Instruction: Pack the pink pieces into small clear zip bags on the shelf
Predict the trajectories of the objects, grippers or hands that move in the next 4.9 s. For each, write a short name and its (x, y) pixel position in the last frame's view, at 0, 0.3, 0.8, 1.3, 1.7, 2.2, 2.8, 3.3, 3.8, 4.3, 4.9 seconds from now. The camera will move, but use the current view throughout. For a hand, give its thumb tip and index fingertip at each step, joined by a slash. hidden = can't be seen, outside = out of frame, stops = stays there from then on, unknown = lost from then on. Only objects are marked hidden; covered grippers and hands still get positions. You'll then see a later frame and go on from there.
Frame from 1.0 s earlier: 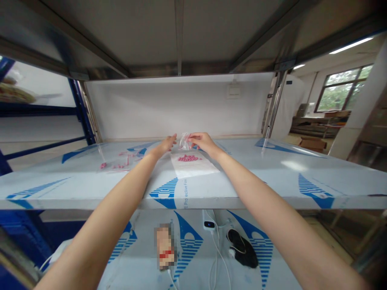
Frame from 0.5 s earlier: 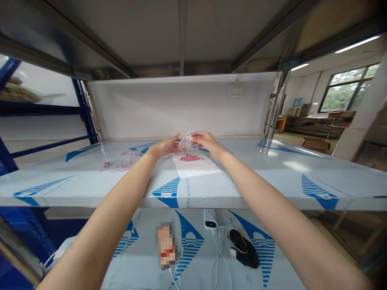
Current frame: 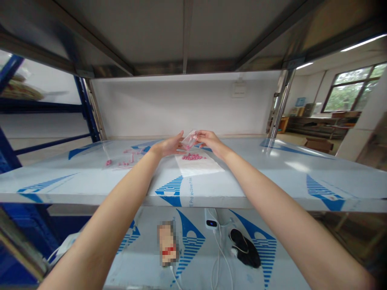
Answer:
left hand: (185, 131)/(192, 143) (188, 139)/(191, 138) (182, 135)/(183, 132) (183, 138)/(184, 133) (183, 137)/(184, 133) (180, 134)/(184, 131) (181, 136)/(184, 132) (186, 136)/(187, 132) (187, 140)/(184, 129) (185, 146)/(184, 146) (185, 144)/(185, 143)
right hand: (194, 138)/(191, 136) (194, 137)/(192, 136) (194, 148)/(189, 147) (197, 144)/(192, 144) (192, 146)/(190, 147) (194, 148)/(192, 148) (194, 148)/(192, 148) (196, 144)/(194, 143) (195, 147)/(193, 145) (197, 145)/(195, 142) (196, 148)/(193, 144)

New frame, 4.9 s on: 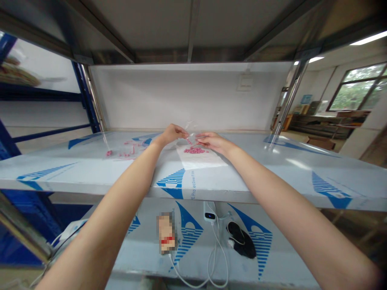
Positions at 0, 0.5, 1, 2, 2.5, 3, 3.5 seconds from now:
small clear zip bag: (191, 132) (191, 133) (192, 133) (192, 129) (194, 126) (195, 125) (193, 127)

